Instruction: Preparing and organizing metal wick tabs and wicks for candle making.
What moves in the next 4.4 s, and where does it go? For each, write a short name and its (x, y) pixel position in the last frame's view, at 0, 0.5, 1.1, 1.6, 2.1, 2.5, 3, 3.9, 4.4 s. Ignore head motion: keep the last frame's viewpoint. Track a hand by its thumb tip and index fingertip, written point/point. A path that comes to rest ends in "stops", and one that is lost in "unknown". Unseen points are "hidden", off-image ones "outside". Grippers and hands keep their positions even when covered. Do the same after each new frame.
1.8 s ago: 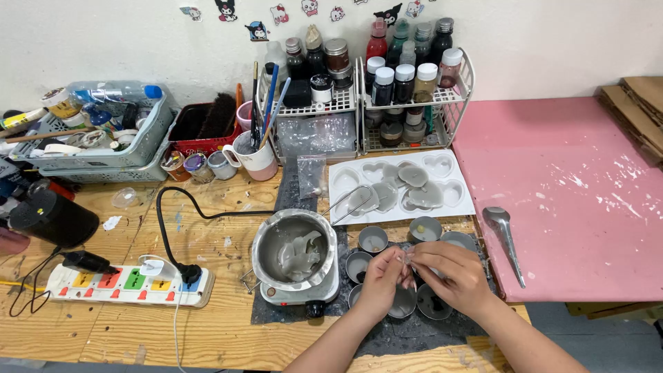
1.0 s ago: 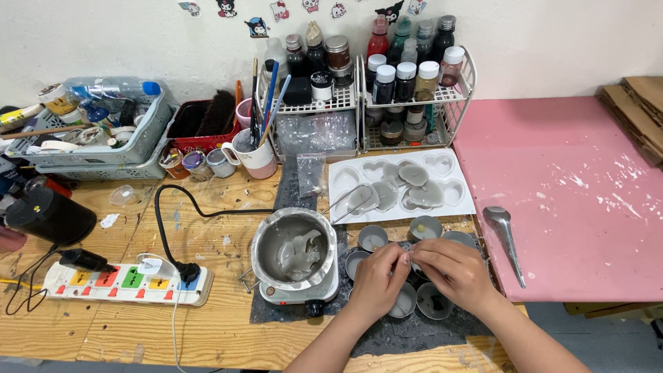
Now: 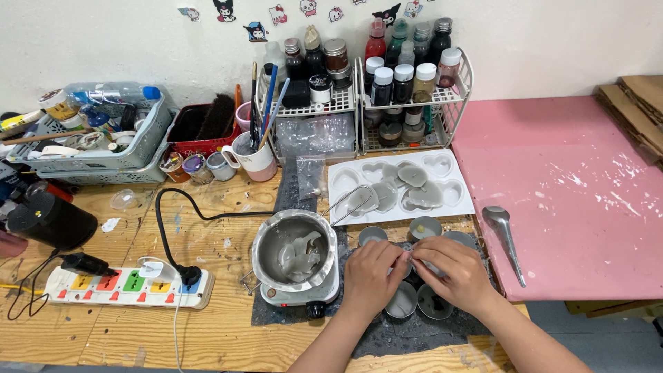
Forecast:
small silver wick tab: (407, 252) (408, 252) (417, 253) (418, 255) (422, 261) (475, 246) (479, 257) (486, 274) hidden
left hand: (407, 256)/(400, 258) (406, 257)/(398, 259) (374, 272)/(370, 260) (351, 265)/(352, 248) (419, 266)/(420, 251) (423, 267)/(424, 249) (425, 276)/(427, 259) (443, 290)/(442, 267) (476, 294)/(475, 264)
right hand: (415, 261)/(417, 252) (414, 262)/(417, 252) (424, 258)/(425, 249) (425, 260)/(427, 252) (432, 270)/(429, 258) (495, 259)/(490, 246) (498, 281)/(493, 265) (488, 286)/(486, 269) (498, 278)/(496, 270)

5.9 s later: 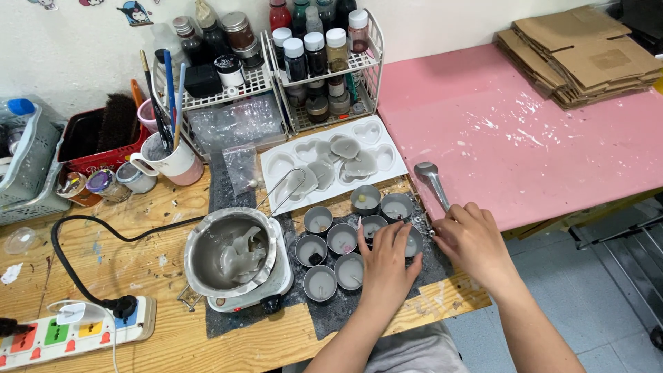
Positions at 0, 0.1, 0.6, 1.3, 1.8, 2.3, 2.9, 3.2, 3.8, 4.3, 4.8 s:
small silver wick tab: hidden hidden hidden (433, 224) (425, 265) (435, 277) (432, 235) (431, 235) (431, 235) hidden hidden
left hand: (419, 258)/(407, 226) (419, 258)/(407, 226) (419, 258)/(406, 228) (420, 258)/(408, 229) (426, 267)/(434, 251) (429, 277)/(435, 266) (438, 287)/(440, 277) (440, 293)/(443, 282) stops
right hand: (437, 242)/(438, 228) (435, 246)/(433, 230) (433, 240)/(428, 230) (437, 229)/(437, 219) (430, 270)/(435, 258) (442, 282)/(442, 273) (442, 247)/(443, 238) (439, 247)/(442, 239) (440, 223)/(439, 213) (434, 224)/(431, 218) (434, 230)/(437, 224)

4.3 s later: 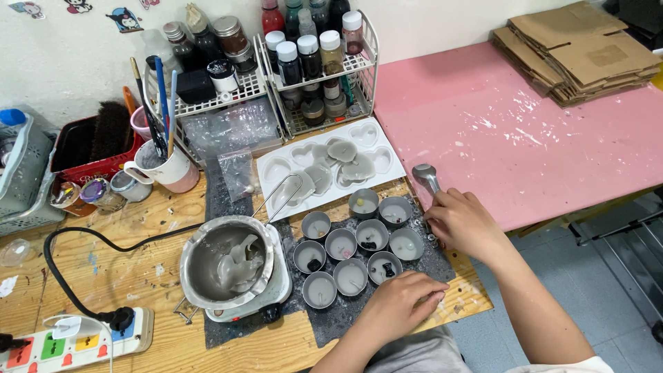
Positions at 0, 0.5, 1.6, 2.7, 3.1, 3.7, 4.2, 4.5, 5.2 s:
small silver wick tab: hidden hidden hidden (432, 233) (431, 238) (459, 227) (449, 225) hidden hidden
left hand: (442, 299)/(444, 290) (442, 299)/(444, 291) (448, 295)/(449, 285) (432, 244)/(431, 232) (430, 244)/(429, 229) (359, 247)/(353, 234) (318, 262)/(319, 245) (381, 263)/(386, 253) (376, 260)/(381, 250)
right hand: (433, 227)/(430, 220) (432, 233)/(435, 227) (434, 236)/(433, 233) (442, 240)/(434, 229) (439, 243)/(438, 235) (475, 229)/(477, 224) (453, 231)/(454, 221) (443, 239)/(440, 226) (436, 227)/(442, 220)

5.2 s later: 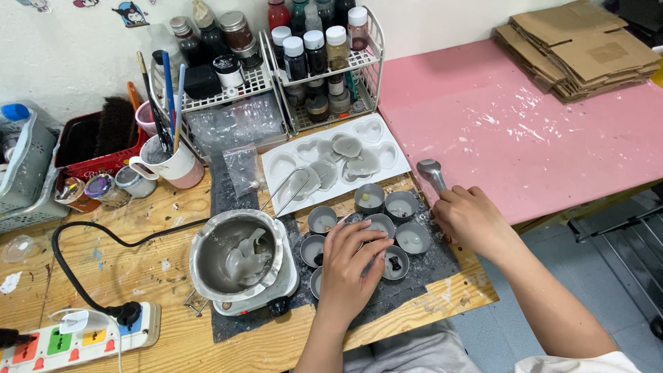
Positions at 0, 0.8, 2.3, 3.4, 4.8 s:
left hand: (382, 253)/(387, 243) (390, 257)/(395, 245) (397, 256)/(397, 244) (426, 247)/(420, 227) (406, 248)/(404, 230)
right hand: (440, 222)/(445, 215) (438, 227)/(435, 216) (434, 231)/(434, 223) (442, 236)/(437, 230) (433, 206)/(435, 201)

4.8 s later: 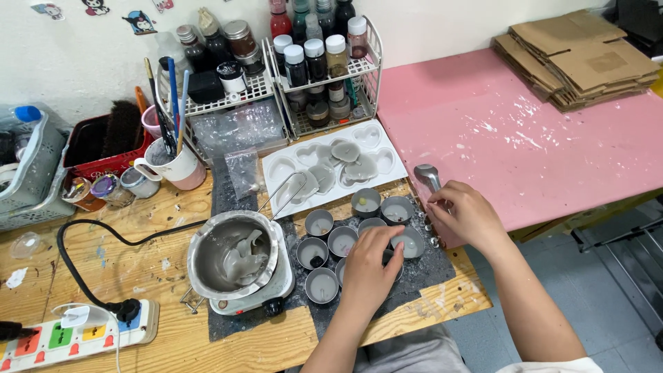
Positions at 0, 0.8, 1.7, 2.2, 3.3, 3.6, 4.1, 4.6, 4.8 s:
small metal tealight cup: (366, 203) (366, 203) (366, 202) (371, 213) (355, 215) (363, 219) (370, 206) stops
wick tab with yellow wax: (362, 201) (362, 201) hidden hidden hidden hidden hidden (453, 257) (433, 260)
left hand: (402, 247)/(400, 230) (367, 239)/(350, 216) (372, 239)/(345, 212) (381, 234)/(355, 197) (375, 231)/(337, 197) (384, 236)/(352, 202) (390, 219)/(359, 192) (405, 219)/(386, 214) (429, 255)/(423, 263)
right hand: (431, 209)/(434, 203) (358, 184)/(369, 145) (373, 191)/(374, 184) (368, 226)/(360, 214) (428, 207)/(430, 194) (443, 274)/(441, 265) (443, 280)/(439, 268) (451, 267)/(459, 244) (434, 265)/(445, 242)

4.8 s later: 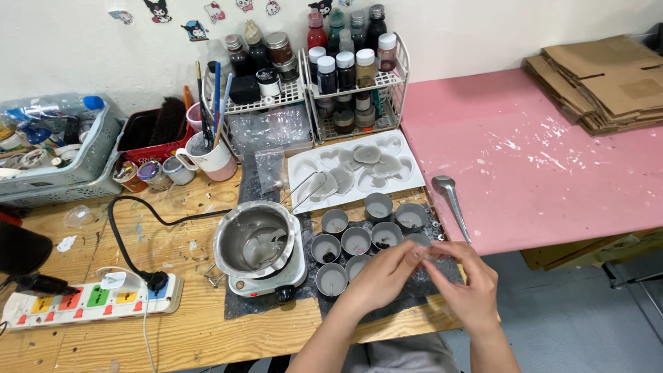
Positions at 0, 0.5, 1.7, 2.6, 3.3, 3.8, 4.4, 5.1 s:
wick tab with yellow wax: (423, 255) (389, 245) (371, 246) (390, 246) (389, 253) (389, 251) (400, 245) (434, 241)
left hand: (420, 251)/(417, 260) (379, 239)/(390, 257) (367, 238)/(373, 250) (380, 247)/(379, 235) (382, 253)/(372, 243) (383, 255)/(374, 243) (275, 247)/(271, 240) (310, 248)/(305, 240)
right hand: (426, 261)/(437, 240) (391, 256)/(391, 239) (377, 252)/(375, 239) (393, 255)/(395, 244) (393, 263)/(395, 253) (394, 262)/(395, 251) (402, 251)/(405, 240) (432, 247)/(438, 236)

